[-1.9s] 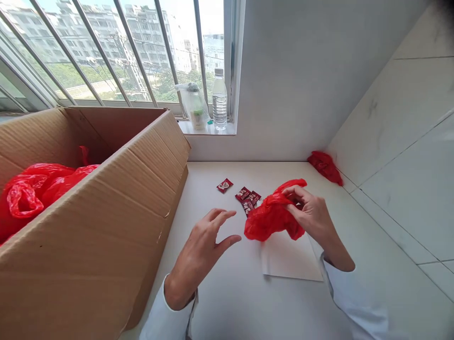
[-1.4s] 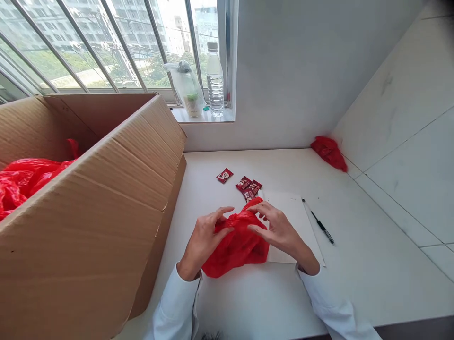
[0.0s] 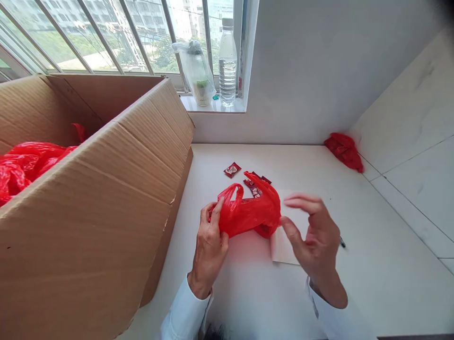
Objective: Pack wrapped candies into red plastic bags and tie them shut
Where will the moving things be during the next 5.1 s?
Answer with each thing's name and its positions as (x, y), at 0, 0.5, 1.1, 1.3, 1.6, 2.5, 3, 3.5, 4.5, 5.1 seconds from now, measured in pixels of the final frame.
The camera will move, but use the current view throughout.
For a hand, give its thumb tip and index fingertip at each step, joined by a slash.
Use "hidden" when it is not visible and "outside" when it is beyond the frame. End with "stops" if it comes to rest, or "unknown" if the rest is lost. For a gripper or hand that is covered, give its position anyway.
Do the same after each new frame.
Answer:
red plastic bag: (248, 212) (240, 225) (242, 223) (240, 223) (250, 228) (225, 228) (225, 234) (233, 235) (243, 231) (243, 235)
small orange-red wrapped candy: hidden hidden hidden hidden hidden hidden hidden (252, 209) (232, 181) (232, 181)
left hand: (218, 233)/(226, 200) (206, 221)/(204, 204) (217, 224)/(213, 236) (207, 230)/(212, 231) (223, 236)/(224, 203) (201, 228)/(201, 207) (202, 253)/(194, 218) (206, 240)/(202, 217) (237, 236)/(249, 226) (223, 241)/(240, 236)
right hand: (277, 219)/(276, 207) (259, 243)/(253, 216) (253, 237)/(266, 230) (267, 222)/(277, 234) (272, 245)/(264, 211) (234, 214)/(232, 217) (223, 224)/(228, 220) (244, 209)/(252, 214) (268, 240)/(261, 226) (275, 232)/(275, 230)

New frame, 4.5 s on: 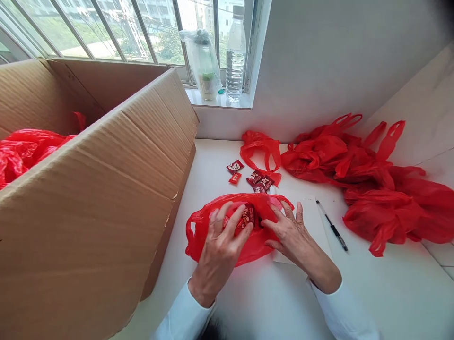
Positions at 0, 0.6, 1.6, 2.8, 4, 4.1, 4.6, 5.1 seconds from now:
dark red wrapped candy: (260, 189) (260, 189) (260, 189) (260, 189) (260, 189) (259, 190) (254, 201) (226, 212)
left hand: (239, 234)/(252, 224) (225, 238)/(242, 234) (238, 219)/(243, 222) (224, 244)/(229, 243) (224, 234)/(233, 222) (214, 234)/(229, 214) (210, 227)/(228, 205) (213, 235)/(227, 225)
right hand: (269, 239)/(263, 225) (277, 232)/(277, 230) (273, 225)/(272, 223) (275, 236)/(272, 224) (261, 193)/(263, 189) (259, 196)/(261, 186) (258, 202)/(257, 200) (236, 230)/(231, 230)

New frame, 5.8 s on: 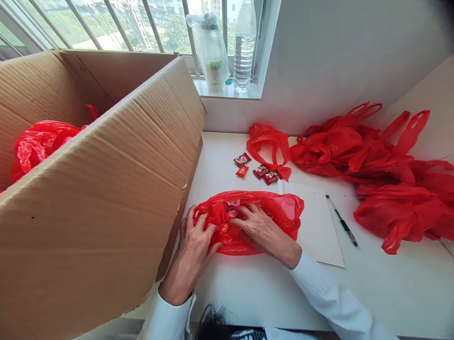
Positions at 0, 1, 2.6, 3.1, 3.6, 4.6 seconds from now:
red plastic bag: (247, 223) (253, 221) (253, 214) (269, 210) (253, 226) (254, 226)
left hand: (216, 238)/(216, 230) (214, 203)/(222, 197) unknown
right hand: (243, 225)/(231, 223) (295, 204)/(290, 189) (338, 163)/(362, 127) (339, 182)/(369, 136) (311, 216)/(274, 200) (250, 206)/(229, 200)

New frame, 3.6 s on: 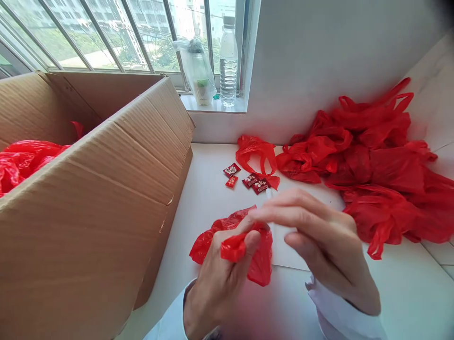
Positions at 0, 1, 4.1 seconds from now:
red plastic bag: (234, 244) (240, 242) (108, 118)
red plastic bag: (256, 156) (256, 156) (247, 151)
left hand: (256, 237)/(256, 256) (229, 227)/(236, 241) (208, 252)/(216, 252)
right hand: (277, 236)/(245, 221) (235, 222)/(213, 217) (246, 156)/(242, 158)

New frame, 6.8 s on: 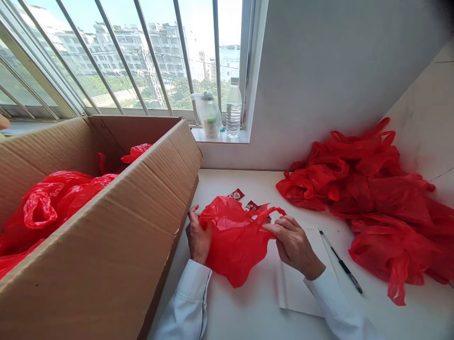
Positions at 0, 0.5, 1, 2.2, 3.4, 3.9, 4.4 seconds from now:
red plastic bag: (234, 238) (240, 253) (252, 235) (254, 257) (243, 242) (240, 238) (239, 234)
dark red wrapped candy: (236, 195) (236, 195) (236, 195) (236, 195) (230, 199) (233, 200) (242, 215)
bunch of dark red wrapped candies: (255, 207) (255, 207) (255, 207) (255, 215) (240, 234) stops
left hand: (210, 221)/(202, 206) (226, 221)/(224, 221) unknown
right hand: (277, 234)/(258, 231) (240, 263)/(236, 249) (270, 247)/(267, 241) (258, 220)/(248, 208) (237, 207)/(231, 207) (231, 203)/(233, 200) (241, 228)/(236, 222)

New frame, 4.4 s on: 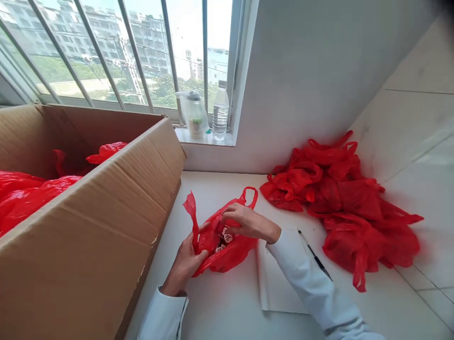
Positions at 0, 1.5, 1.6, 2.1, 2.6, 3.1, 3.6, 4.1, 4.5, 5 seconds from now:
red plastic bag: (223, 241) (229, 177) stops
red plastic bag: (353, 246) (353, 246) (351, 237) (329, 244) (238, 246) (233, 254) (229, 239) (233, 245) (239, 243) (232, 241)
left hand: (210, 249)/(211, 225) (200, 235)/(202, 230) (201, 235)/(203, 231) (207, 234)/(210, 232) (227, 247)/(232, 232) (226, 245)/(230, 243) (194, 235)/(195, 230) (221, 244)/(226, 241) (197, 242)/(201, 241) (199, 247)/(209, 250)
right hand: (226, 234)/(221, 229) (309, 223)/(309, 213) (336, 232)/(345, 222) (336, 233)/(341, 231) (250, 234)/(242, 229) (246, 241)/(234, 238) (267, 230)/(262, 231) (247, 229)/(248, 234) (281, 220)/(274, 203) (251, 241)/(246, 253)

